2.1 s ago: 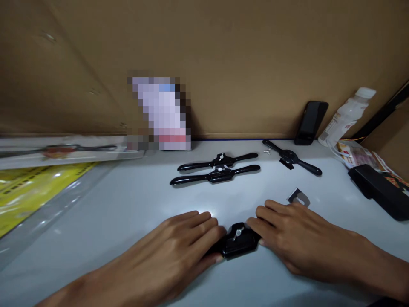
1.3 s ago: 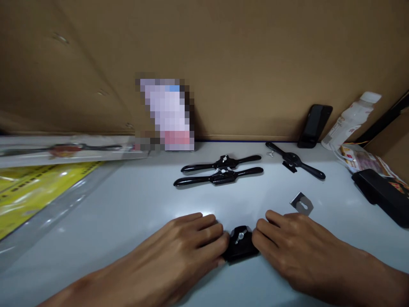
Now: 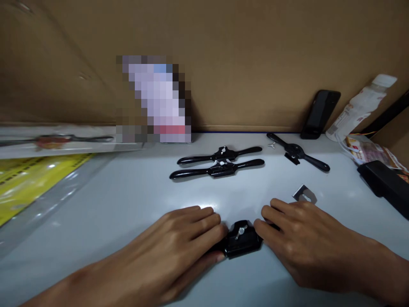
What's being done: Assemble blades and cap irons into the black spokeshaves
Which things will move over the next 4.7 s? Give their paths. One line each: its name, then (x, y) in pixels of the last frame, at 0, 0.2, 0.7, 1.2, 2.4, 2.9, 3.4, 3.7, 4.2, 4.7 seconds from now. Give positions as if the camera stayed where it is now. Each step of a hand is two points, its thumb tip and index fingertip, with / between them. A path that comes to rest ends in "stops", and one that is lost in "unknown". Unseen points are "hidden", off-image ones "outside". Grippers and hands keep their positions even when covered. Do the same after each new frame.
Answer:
left hand: (224, 244)/(224, 247) (224, 244)/(224, 247) (225, 245)/(225, 243) (222, 243)/(229, 238) (220, 239)/(221, 246) (222, 242)/(227, 242) (219, 240)/(220, 254) (215, 238)/(215, 260) (217, 240)/(214, 260) (210, 240)/(216, 258)

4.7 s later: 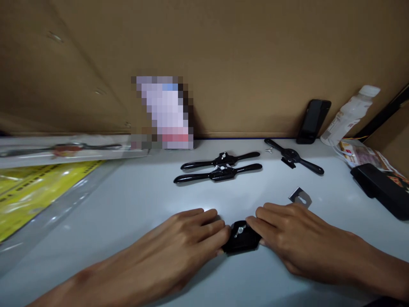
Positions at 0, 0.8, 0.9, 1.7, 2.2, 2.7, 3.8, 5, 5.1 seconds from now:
left hand: (212, 240)/(217, 257) (224, 239)/(238, 225) (222, 239)/(237, 225) (224, 242)/(234, 230) (227, 241)/(233, 234) (225, 240)/(227, 244) (225, 244)/(234, 230) (224, 244)/(245, 219) (223, 245)/(245, 218)
right hand: (276, 233)/(259, 240) (273, 234)/(252, 233) (275, 235)/(252, 234) (270, 234)/(257, 236) (240, 233)/(252, 236) (240, 232)/(247, 242) (251, 230)/(245, 236) (253, 230)/(243, 237) (251, 230)/(241, 236)

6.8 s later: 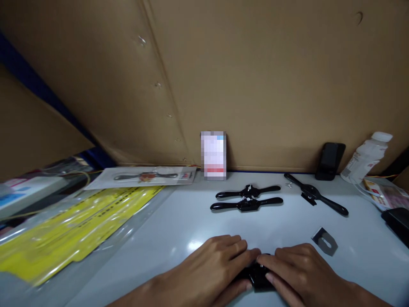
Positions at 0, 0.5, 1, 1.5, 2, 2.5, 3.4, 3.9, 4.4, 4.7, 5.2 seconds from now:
black spokeshave with blade and thumbscrew: (259, 276) (259, 276) (260, 276) (260, 276) (266, 274) (267, 274) (246, 211) stops
black spokeshave body: (311, 191) (311, 191) (311, 191) (311, 191) (311, 191) (310, 190) (315, 185) (273, 271) (271, 271) (270, 271) (264, 272)
small black cap iron: (309, 199) (309, 199) (309, 199) (309, 199) (309, 199) (309, 199) (309, 199) (309, 199) (309, 198) (300, 203) (267, 273)
left hand: (249, 279)/(261, 260) (249, 281)/(260, 261) (249, 277)/(254, 268) (245, 280)/(245, 277) (244, 280)/(244, 278) (245, 274)/(244, 277) (230, 212)/(232, 207) (250, 280)/(263, 259) (246, 272)/(260, 268) (250, 270)/(257, 272) (250, 268)/(254, 270)
right hand: (272, 272)/(257, 268) (272, 273)/(258, 271) (272, 273)/(250, 262) (270, 275)/(251, 262) (285, 250)/(270, 243) (322, 197)/(320, 196) (328, 198)/(323, 196) (303, 274)/(289, 270) (310, 193)/(312, 195) (300, 203)/(302, 207) (269, 262)/(270, 273)

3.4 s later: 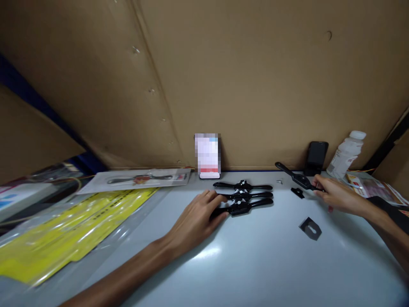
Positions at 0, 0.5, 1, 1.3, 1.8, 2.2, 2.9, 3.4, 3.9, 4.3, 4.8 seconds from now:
black spokeshave body: (302, 181) (263, 254) (260, 253) (259, 252) (254, 254) (258, 251) (259, 253) (256, 252) stops
small black cap iron: (298, 193) (298, 193) (298, 193) (289, 197) (258, 258) (259, 259) (260, 261) (260, 259) stops
slotted steel blade: (311, 229) (311, 229) (311, 229) (311, 229) (311, 229) (311, 229) (309, 226) (277, 225) (261, 229) (259, 236) (258, 242)
left hand: (224, 208)/(226, 204) (243, 266)/(254, 247) (239, 258)/(252, 255) (242, 256)/(249, 259) (243, 254)/(246, 258) (238, 253)/(250, 251) (226, 253)/(246, 253) (239, 251)/(247, 256) stops
right hand: (314, 192)/(310, 191) (290, 257)/(278, 256) (298, 188)/(301, 190) (289, 197)/(291, 200) (260, 248)/(261, 259) (299, 220)/(294, 216) (317, 236)/(309, 222) (274, 222)/(278, 215) (267, 223)/(269, 226) (263, 229)/(261, 228) (264, 235)/(260, 240)

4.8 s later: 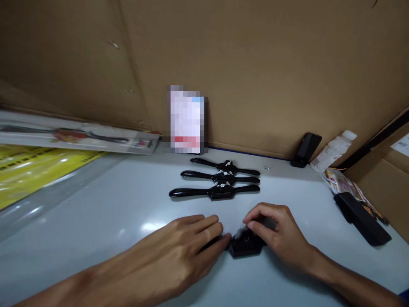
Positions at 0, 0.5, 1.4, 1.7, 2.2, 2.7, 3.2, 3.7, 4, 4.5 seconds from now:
small silver thumbscrew: (267, 168) (267, 168) (275, 184) (266, 198) (248, 239) (245, 236) (244, 240) (246, 234) (246, 236) (247, 238)
left hand: (222, 241)/(227, 247) (218, 242)/(231, 242) (212, 244)/(245, 238) (215, 244)/(245, 236) (214, 245)/(245, 234) (216, 242)/(228, 246) (211, 240)/(222, 250) (208, 240)/(223, 250) (209, 240)/(219, 252) (208, 241)/(226, 248)
right hand: (248, 223)/(243, 229) (273, 188)/(267, 190) (281, 185)/(274, 189) (269, 198)/(261, 202) (251, 233)/(243, 243) (254, 231)/(244, 241) (258, 232)/(244, 245) (252, 228)/(241, 239) (249, 238)/(237, 246) (243, 240)/(233, 239)

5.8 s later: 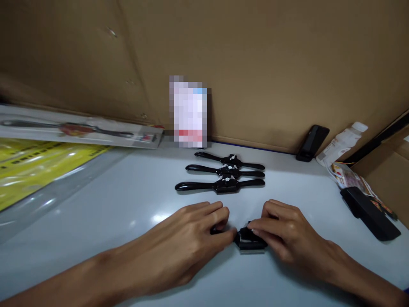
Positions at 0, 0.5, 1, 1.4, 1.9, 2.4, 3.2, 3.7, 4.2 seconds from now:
left hand: (215, 235)/(232, 240) (210, 234)/(231, 244) (217, 234)/(234, 241) (214, 236)/(235, 241) (212, 237)/(231, 244) (213, 237)/(231, 242) (210, 236)/(232, 243) (208, 238)/(229, 245) (222, 236)/(243, 233)
right hand: (254, 227)/(247, 236) (252, 234)/(245, 241) (250, 227)/(243, 241) (251, 239)/(248, 237) (250, 230)/(249, 236) (249, 237)/(254, 252) (251, 233)/(254, 245) (250, 233)/(251, 243) (258, 219)/(258, 236)

